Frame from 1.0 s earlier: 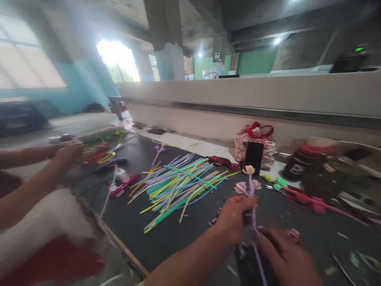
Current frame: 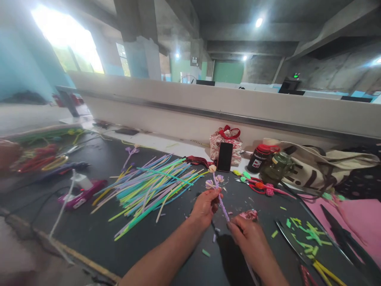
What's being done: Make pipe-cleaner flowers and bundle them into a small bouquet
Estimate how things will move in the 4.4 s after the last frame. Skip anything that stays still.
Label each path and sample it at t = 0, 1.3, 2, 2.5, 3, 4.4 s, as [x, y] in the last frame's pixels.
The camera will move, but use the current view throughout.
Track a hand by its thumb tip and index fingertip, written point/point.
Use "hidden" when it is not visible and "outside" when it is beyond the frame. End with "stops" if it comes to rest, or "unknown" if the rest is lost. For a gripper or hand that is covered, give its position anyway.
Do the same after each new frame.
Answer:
purple-stemmed pipe-cleaner flower sprig: [220, 200] [264, 179] [252, 178] [255, 175] [260, 182] [267, 181]
left hand: [221, 190]/[220, 192] [236, 212]/[236, 211] [233, 212]/[231, 213] [236, 215]/[234, 218] [236, 213]/[234, 218] [238, 217]/[235, 223]
right hand: [229, 222]/[234, 239] [270, 180]/[271, 185] [258, 181]/[261, 181] [261, 178]/[263, 179] [263, 184]/[264, 181] [273, 186]/[273, 183]

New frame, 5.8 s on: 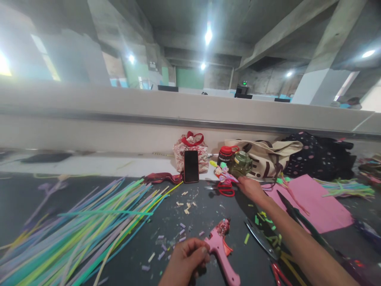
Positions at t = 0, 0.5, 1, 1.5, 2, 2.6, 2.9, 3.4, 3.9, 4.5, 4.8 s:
purple-stemmed pipe-cleaner flower sprig: [235, 179] [232, 187] [229, 188] [228, 182] [231, 184] stops
pink-stemmed sprig with yellow and green flowers: [226, 172] [225, 182] stops
pile of purple and cream pipe-cleaner offcuts: [173, 230] [173, 230] [173, 230] [173, 230] [173, 230] [173, 230] [170, 245] [169, 251] [178, 242] [182, 260] [183, 269]
left hand: [210, 247]/[208, 252] [209, 249]/[209, 255] [210, 250]/[209, 255] [210, 250]/[209, 255] [209, 250]/[209, 254] [163, 213]/[167, 211] [136, 211]/[142, 209] [135, 231]/[145, 224] [162, 230]/[169, 221] [198, 230]/[205, 222] [202, 244]/[211, 237]
right hand: [238, 186]/[239, 183] [227, 199]/[228, 197] [229, 188]/[231, 186] [230, 185]/[231, 181] [226, 195]/[228, 192] [183, 199]/[183, 193] [180, 216]/[182, 211] [172, 216]/[175, 213] [196, 215]/[198, 212] [225, 267]/[230, 253] [231, 257]/[229, 247]

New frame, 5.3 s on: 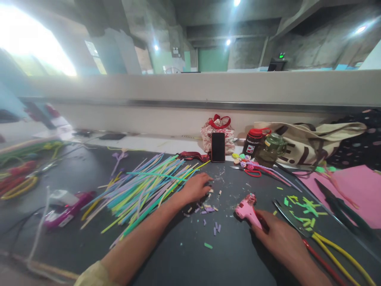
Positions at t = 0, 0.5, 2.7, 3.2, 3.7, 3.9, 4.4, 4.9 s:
pile of purple and cream pipe-cleaner offcuts: [208, 211] [210, 220] [209, 219] [209, 219] [209, 219] [209, 219] [215, 225] [212, 225]
left hand: [209, 189]/[214, 183] [222, 201]/[224, 198] [158, 173]/[162, 168] [166, 180]/[163, 167] unknown
right hand: [255, 223]/[253, 215] [256, 223]/[253, 215] [238, 203]/[236, 199] [249, 217]/[244, 215] [257, 226]/[254, 216] [256, 225]/[256, 214] [229, 229]/[227, 224] [228, 219]/[222, 216]

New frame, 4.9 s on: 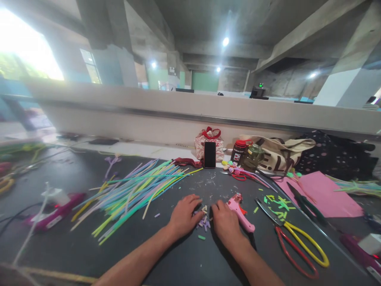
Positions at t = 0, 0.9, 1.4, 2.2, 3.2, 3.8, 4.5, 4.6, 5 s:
teal pipe cleaner: hidden [143, 173] [148, 172] [215, 169] [185, 168] [185, 170] [173, 180] [170, 180] [215, 161]
left hand: [202, 214]/[203, 203] [190, 204]/[193, 202] [170, 175]/[169, 179] [211, 171]/[213, 174] [215, 171]/[217, 171] [215, 168]/[218, 168] [219, 165]/[219, 167] stops
right hand: [219, 214]/[213, 212] [211, 218]/[205, 212] [213, 218]/[208, 213] [225, 177]/[221, 177] [223, 174]/[221, 178] [222, 166]/[222, 168] [220, 164]/[220, 164] [220, 165]/[219, 163] [219, 167]/[218, 165]

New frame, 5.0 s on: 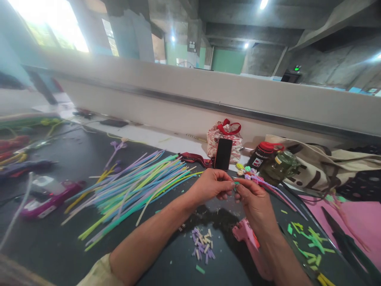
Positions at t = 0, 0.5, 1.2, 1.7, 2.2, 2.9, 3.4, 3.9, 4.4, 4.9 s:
teal pipe cleaner: [236, 188] [234, 184] [235, 184] [236, 184] [198, 223] [237, 186] [238, 184] [239, 184] [198, 228] [196, 225]
right hand: [237, 186]/[236, 181] [238, 185]/[238, 183] [238, 190]/[232, 186] [241, 188]/[236, 188] [242, 186]/[239, 184] [241, 185]/[238, 182] [239, 185]/[238, 181] [241, 186]/[240, 183] [242, 186]/[241, 185] [245, 184]/[240, 183]

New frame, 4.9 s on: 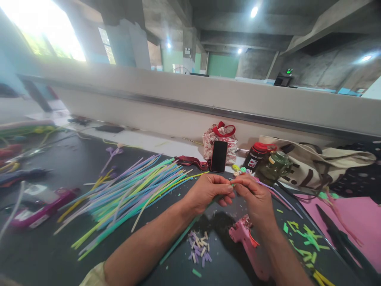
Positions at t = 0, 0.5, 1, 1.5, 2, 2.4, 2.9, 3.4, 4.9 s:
teal pipe cleaner: [190, 226] [215, 198] [194, 217] [229, 186] [230, 186] [204, 230] [211, 225] [228, 223] [193, 226]
left hand: [235, 188]/[233, 191] [236, 191]/[230, 183] [232, 188]/[229, 189] [226, 188]/[228, 189] [229, 190]/[230, 191] [233, 191]/[229, 193] [235, 191]/[231, 196] [232, 187]/[227, 190] [195, 168]/[197, 167]
right hand: [237, 184]/[233, 183] [236, 184]/[233, 182] [233, 186]/[230, 185] [232, 188]/[228, 185] [234, 188]/[230, 187] [240, 181]/[235, 181] [238, 182]/[231, 182] [241, 178]/[233, 182] [277, 277]/outside

